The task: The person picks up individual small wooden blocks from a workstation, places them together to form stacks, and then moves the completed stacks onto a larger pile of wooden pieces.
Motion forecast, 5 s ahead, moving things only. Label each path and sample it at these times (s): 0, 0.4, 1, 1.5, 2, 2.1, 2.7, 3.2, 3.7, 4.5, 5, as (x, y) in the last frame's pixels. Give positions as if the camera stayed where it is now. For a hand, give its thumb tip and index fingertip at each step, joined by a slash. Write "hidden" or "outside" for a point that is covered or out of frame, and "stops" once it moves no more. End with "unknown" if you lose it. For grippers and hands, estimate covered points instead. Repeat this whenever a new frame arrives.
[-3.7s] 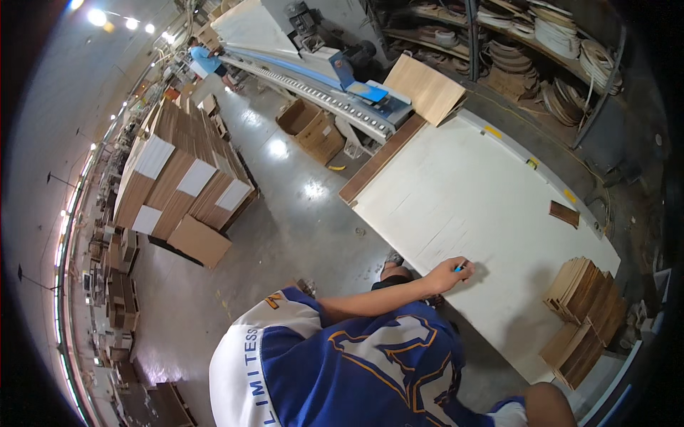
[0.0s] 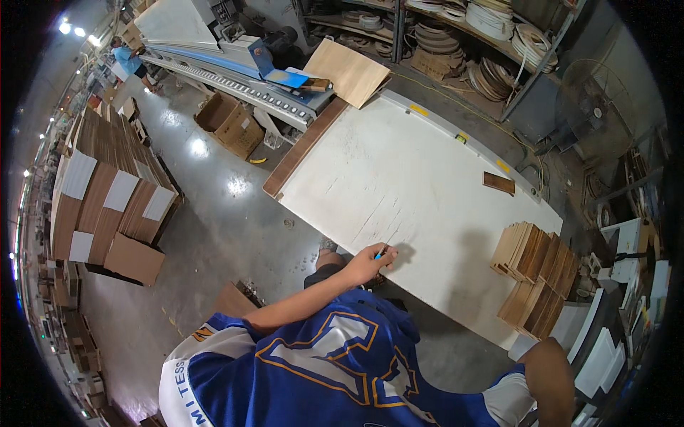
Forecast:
blue utility knife: (382, 253) (377, 253) (364, 207) (354, 187) (343, 122) (348, 128) (345, 209) (316, 197) (339, 194) (327, 166) (351, 208)
small brown wooden block: (315, 83) (315, 83) (315, 83) (315, 83) (350, 115) (354, 119) (325, 166) (325, 118) (325, 116) (320, 136) (331, 141)
left hand: (395, 252)/(395, 254) (389, 252)/(391, 255) (375, 206)/(380, 209) (360, 186)/(358, 186) (355, 130)/(362, 116) (361, 140)/(367, 129) (355, 211)/(352, 209) (324, 194)/(334, 191) (336, 196)/(353, 188) (328, 169)/(335, 168) (346, 213)/(362, 197)

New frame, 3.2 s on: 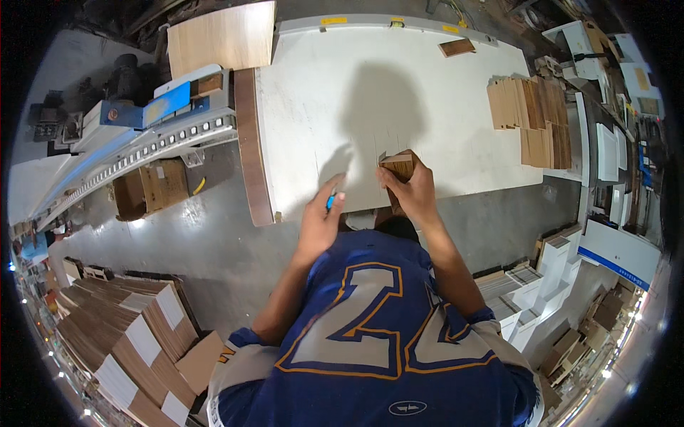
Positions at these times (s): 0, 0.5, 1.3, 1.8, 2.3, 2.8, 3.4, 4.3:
blue utility knife: (332, 199) (371, 187) (310, 157) (388, 189) (358, 153) (375, 210) (359, 180) (406, 203)
small brown wooden block: (398, 176) (406, 180) (407, 206) (430, 206) (413, 227) (432, 197) (456, 201) (519, 143)
left hand: (340, 190)/(340, 175) (373, 193)/(375, 168) (318, 161)/(317, 151) (389, 197)/(390, 169) (363, 167)/(359, 143) (397, 211)/(394, 203) (388, 178)/(383, 180) (439, 197)/(424, 191)
right hand: (379, 168)/(387, 163) (384, 181)/(399, 172) (377, 222)/(388, 208) (405, 189)/(418, 169) (399, 206)/(403, 183) (440, 160)/(440, 152) (441, 196)/(455, 166) (502, 151)/(516, 147)

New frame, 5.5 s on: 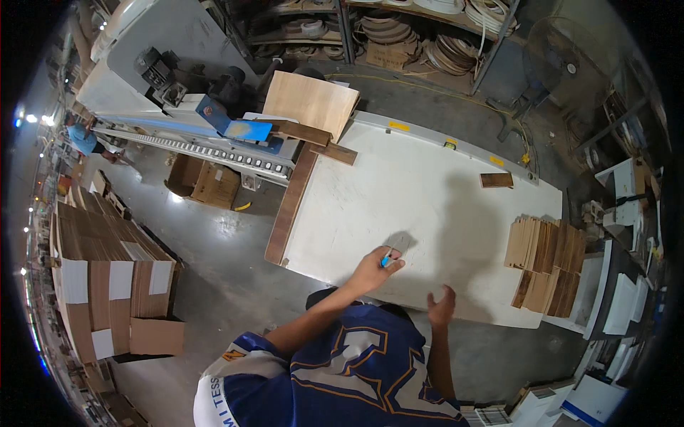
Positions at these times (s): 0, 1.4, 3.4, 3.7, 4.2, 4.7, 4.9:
blue utility knife: (387, 258) (298, 219) (298, 219) (298, 219) (298, 219) (311, 218) (307, 229)
small brown wooden block: hidden (302, 133) (345, 196) stops
small brown wooden block: hidden hidden (303, 135) (354, 171) (381, 270) (376, 269) (374, 269)
left hand: (401, 260)/(395, 255) (312, 143)/(316, 122) (304, 152)/(312, 125) (348, 184)/(349, 159) (337, 231)/(325, 218) (312, 229)/(307, 216) (311, 229)/(306, 222)
right hand: (429, 291)/(447, 282) (395, 295)/(429, 270) (392, 292)/(424, 267) (391, 286)/(421, 266) (390, 252)/(389, 247) (364, 262)/(379, 264) (364, 262)/(378, 264)

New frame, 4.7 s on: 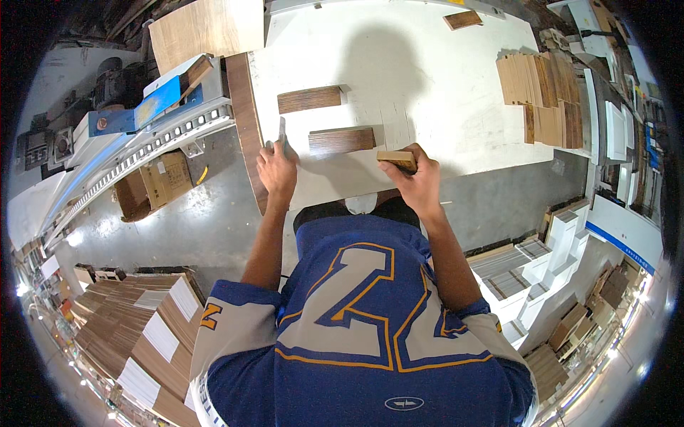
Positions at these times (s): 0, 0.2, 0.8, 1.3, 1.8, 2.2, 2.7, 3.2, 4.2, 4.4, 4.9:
blue utility knife: (281, 144) (285, 158) (364, 169) (363, 175) (343, 168) (282, 148) (280, 159) stops
small brown wooden block: (397, 162) (399, 163) (395, 163) (393, 166) (386, 182) (394, 179) (394, 175) (392, 172) (353, 145) stops
small brown wooden block: hidden hidden hidden hidden hidden hidden hidden hidden (233, 73) (233, 73) (256, 70)
left hand: (289, 154)/(275, 143) (287, 155)/(278, 150) (362, 179)/(362, 148) (359, 188)/(360, 158) (338, 170)/(337, 150) (288, 148)/(276, 135) (381, 193)/(371, 154) (373, 191)/(376, 148) (348, 154)/(348, 121) (314, 98)/(293, 74) (270, 59)/(236, 51)
right hand: (380, 160)/(396, 154) (380, 161)/(396, 155) (375, 165)/(392, 150) (374, 168)/(390, 156) (365, 198)/(378, 184) (380, 176)/(385, 167) (387, 166)/(397, 162) (411, 156)/(398, 148) (418, 169)/(407, 165) (421, 169)/(411, 165) (424, 171)/(413, 167)

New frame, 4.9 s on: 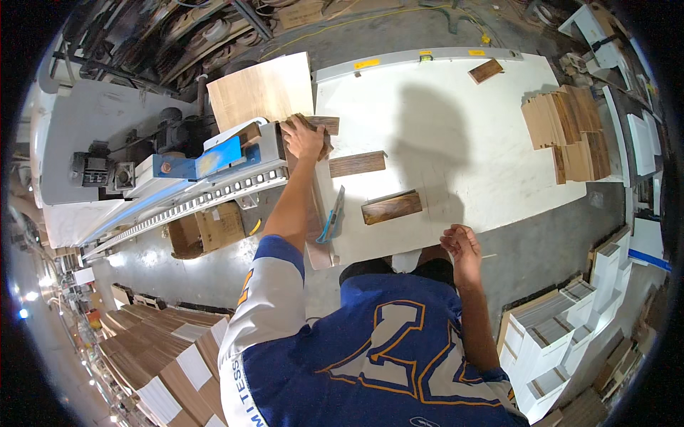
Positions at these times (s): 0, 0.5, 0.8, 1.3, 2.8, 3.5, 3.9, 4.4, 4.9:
blue utility knife: (332, 217) (332, 217) (332, 217) (332, 217) (332, 217) (339, 203) (339, 215) (381, 253) (430, 252)
small brown wooden block: (318, 125) (318, 125) (318, 125) (318, 125) (441, 248) (449, 230) (440, 227) (432, 229) (453, 228)
small brown wooden block: (308, 137) (350, 162) (392, 199) (387, 209) (394, 206) stops
small brown wooden block: hidden hidden hidden (257, 126) (317, 135) (358, 181) stops
left hand: (320, 125)/(289, 116) (349, 146)/(336, 131) (370, 178)/(370, 180) (351, 176)/(345, 173) (309, 146)/(319, 118) (349, 202)/(331, 189) (340, 221)/(334, 214) (396, 246)/(391, 227) (423, 248)/(420, 216)
right hand: (460, 227)/(451, 224) (457, 232)/(453, 229) (408, 229)/(424, 198) (407, 211)/(398, 188) (440, 231)/(429, 227) (437, 223)/(437, 223) (429, 222)/(436, 218) (421, 223)/(437, 217) (437, 223)/(454, 216)

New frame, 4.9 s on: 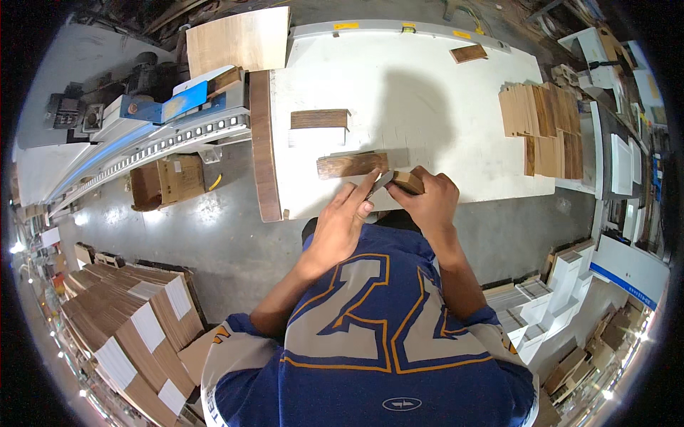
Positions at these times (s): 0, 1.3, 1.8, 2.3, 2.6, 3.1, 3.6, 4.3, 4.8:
blue utility knife: (372, 189) (385, 175) (448, 175) (378, 138) (338, 163) (292, 145) (283, 145) (361, 175) (393, 180)
small brown wooden block: (406, 184) (433, 231) (448, 189) (435, 195) (396, 176) (357, 169) stops
small brown wooden block: (317, 137) (317, 137) (317, 137) (317, 137) (317, 137) (322, 138) (310, 129) (406, 163) (413, 167)
left hand: (372, 200)/(373, 168) (382, 177)/(373, 163) (433, 182)/(434, 158) (373, 138)/(360, 121) (343, 162)/(326, 150) (305, 152)/(302, 124) (300, 150)/(287, 131) (361, 176)/(356, 149) (384, 187)/(380, 158)
right hand: (392, 181)/(411, 176) (427, 237)/(428, 209) (442, 178)/(441, 159) (431, 179)/(424, 168) (407, 162)/(398, 163) (369, 167)/(369, 169) (367, 171)/(368, 180) (387, 152)/(394, 146) (397, 172)/(420, 161)

